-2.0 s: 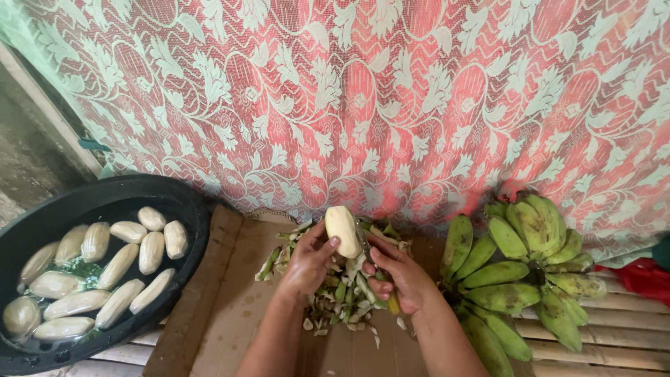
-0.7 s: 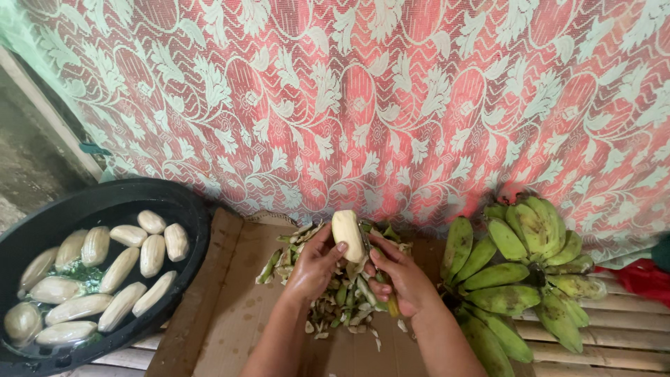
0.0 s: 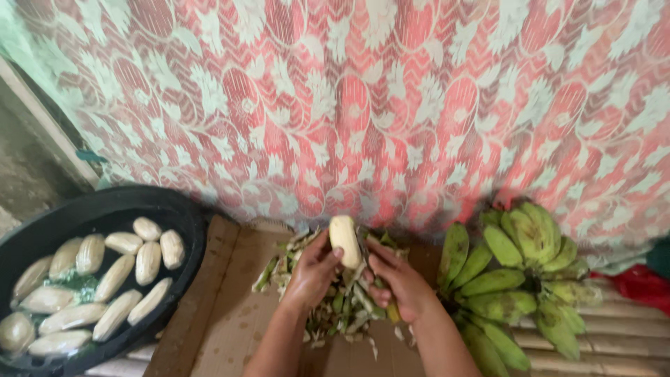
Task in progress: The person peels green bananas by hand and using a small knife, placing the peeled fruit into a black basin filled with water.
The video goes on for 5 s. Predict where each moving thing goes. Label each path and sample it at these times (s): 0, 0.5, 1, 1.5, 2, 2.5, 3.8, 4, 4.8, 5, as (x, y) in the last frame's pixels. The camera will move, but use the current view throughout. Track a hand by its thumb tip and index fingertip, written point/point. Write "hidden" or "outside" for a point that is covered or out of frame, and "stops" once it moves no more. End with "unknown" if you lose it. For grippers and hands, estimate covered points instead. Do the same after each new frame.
peeled banana: (344, 241) (359, 251) (358, 250) (354, 252) (351, 244) (348, 241) (343, 253) (322, 252) (326, 229) (327, 230)
small yellow-handled knife: (377, 276) (388, 273) (391, 267) (386, 273) (388, 269) (378, 273) (383, 278) (408, 262) (353, 269) (353, 269)
left hand: (343, 248)/(344, 225) (357, 265)/(355, 232) (355, 264)/(354, 232) (350, 263)/(350, 234) (347, 250)/(345, 229) (344, 246)/(342, 227) (336, 254)/(343, 237) (313, 253)/(330, 237) (323, 238)/(326, 220) (325, 237)/(328, 219)
right hand: (374, 258)/(366, 240) (385, 255)/(376, 238) (391, 249)/(375, 236) (385, 251)/(368, 240) (388, 247)/(375, 248) (379, 256)/(365, 238) (383, 262)/(366, 245) (399, 249)/(388, 234) (343, 277)/(346, 238) (344, 279)/(348, 239)

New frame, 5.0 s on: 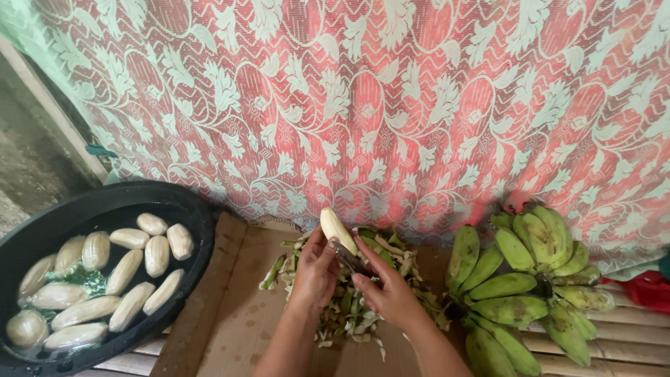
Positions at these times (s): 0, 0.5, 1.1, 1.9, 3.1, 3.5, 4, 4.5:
peeled banana: (337, 231) (337, 233) (341, 237) (349, 239) (346, 241) (330, 230) (338, 234) (345, 235)
small yellow-handled knife: (362, 271) (365, 274) (365, 270) (374, 272) (400, 264) (362, 272) (372, 281) (368, 265)
left hand: (335, 239)/(338, 221) (336, 240)/(335, 221) (345, 246)/(344, 226) (352, 248)/(348, 225) (341, 245)/(350, 226) (325, 237)/(331, 223) (334, 240)/(339, 221) (346, 244)/(345, 226)
right hand: (354, 281)/(358, 241) (360, 267)/(359, 242) (361, 270)/(361, 240) (373, 257)/(365, 240) (403, 244)/(393, 228) (354, 276)/(363, 236) (365, 267)/(362, 241) (358, 267)/(364, 237)

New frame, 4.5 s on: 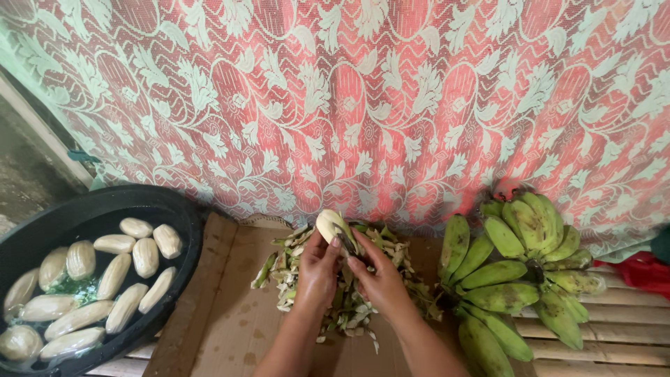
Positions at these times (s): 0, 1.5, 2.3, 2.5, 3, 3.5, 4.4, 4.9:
peeled banana: (335, 230) (346, 243) (331, 232) (331, 230) (339, 240) (345, 250) (341, 254) (331, 242)
small yellow-handled knife: (359, 259) (384, 273) (370, 272) (370, 271) (382, 268) (373, 254) (365, 254) (346, 269)
left hand: (336, 239)/(334, 220) (346, 250)/(349, 229) (330, 236)/(333, 223) (331, 233)/(332, 219) (335, 240)/(339, 225) (337, 247)/(345, 228) (333, 244)/(349, 233) (319, 234)/(335, 230)
right hand: (349, 262)/(354, 231) (377, 255)/(364, 240) (366, 255)/(359, 236) (365, 258)/(358, 238) (379, 247)/(373, 228) (362, 258)/(369, 222) (355, 261)/(359, 225) (340, 282)/(347, 232)

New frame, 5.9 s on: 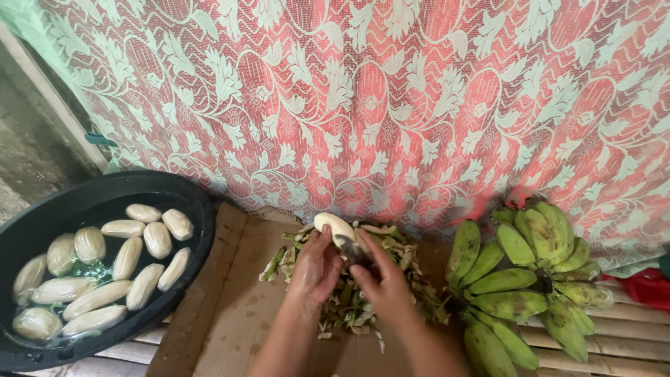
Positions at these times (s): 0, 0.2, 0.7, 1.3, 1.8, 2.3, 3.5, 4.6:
peeled banana: (335, 229) (340, 231) (340, 230) (340, 235) (338, 235) (340, 236) (357, 256) (357, 263)
small yellow-handled knife: (363, 263) (357, 265) (372, 259) (382, 257) (358, 265) (359, 267) (376, 265) (391, 259)
left hand: (325, 225)/(338, 221) (328, 229)/(343, 227) (328, 228)/(338, 222) (325, 228)/(340, 222) (326, 228)/(339, 219) (331, 230)/(335, 213) (350, 248)/(364, 233) (353, 249)/(364, 240)
right hand: (353, 268)/(363, 231) (345, 269)/(364, 229) (369, 252)/(370, 229) (380, 249)/(383, 222) (349, 277)/(351, 237) (351, 281)/(350, 241) (370, 276)/(375, 231) (382, 267)/(378, 239)

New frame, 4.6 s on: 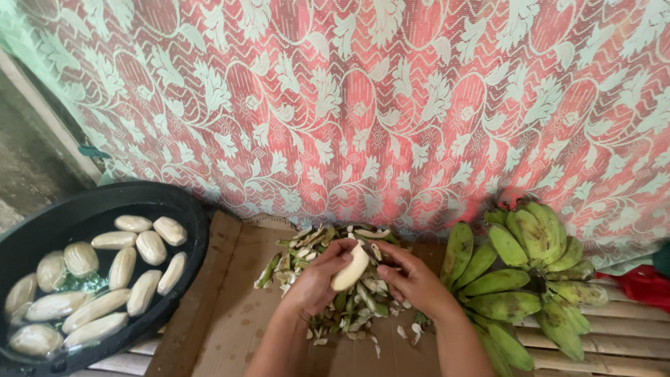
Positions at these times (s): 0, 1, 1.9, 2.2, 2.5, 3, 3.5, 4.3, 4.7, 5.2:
peeled banana: (352, 268) (337, 260) (339, 278) (338, 258) (330, 249) (334, 250) (333, 248) (345, 253) stops
small yellow-handled knife: (386, 264) (373, 261) (382, 281) (385, 266) (349, 279) (349, 281) (349, 280) (374, 263) (388, 254) (361, 269)
left hand: (347, 255)/(358, 246) (332, 246)/(346, 245) (337, 264)/(355, 267) (328, 240)/(351, 246) (317, 235)/(338, 235) (325, 237)/(338, 235) (319, 233)/(342, 235) (335, 240)/(346, 236) (334, 237)/(351, 235) (325, 235)/(346, 236)
right hand: (377, 272)/(372, 244) (368, 273)/(366, 235) (375, 281)/(361, 268) (382, 255)/(370, 243) (341, 288)/(353, 239) (342, 291)/(349, 241) (341, 294)/(346, 242) (361, 270)/(369, 230) (379, 255)/(387, 228) (353, 280)/(365, 234)

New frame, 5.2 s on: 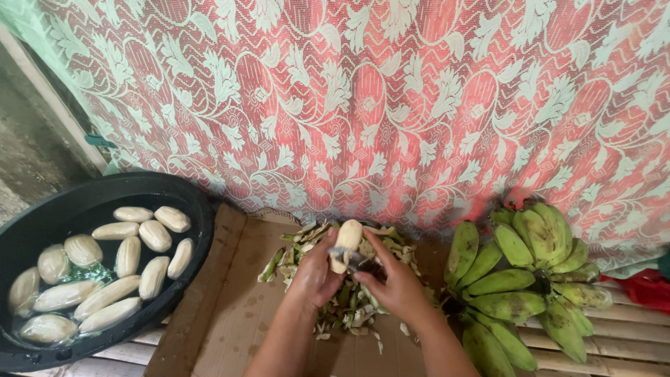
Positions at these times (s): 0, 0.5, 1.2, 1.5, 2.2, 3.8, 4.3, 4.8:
peeled banana: (345, 245) (340, 243) (337, 246) (346, 251) (348, 250) (344, 251) (346, 256) (275, 217)
small yellow-handled knife: (365, 265) (366, 262) (377, 257) (363, 265) (362, 275) (374, 269) (366, 266) (398, 259)
left hand: (331, 230)/(351, 231) (323, 228)/(346, 228) (320, 227)/(345, 228) (338, 235)/(355, 236) (339, 234)/(353, 232) (330, 230)/(351, 233) (336, 234)/(354, 236) (280, 224)/(269, 210)
right hand: (357, 275)/(370, 230) (354, 272)/(366, 228) (365, 263)/(381, 223) (352, 276)/(369, 225) (353, 282)/(372, 227) (362, 278)/(381, 226) (356, 275)/(376, 227) (387, 262)/(395, 235)

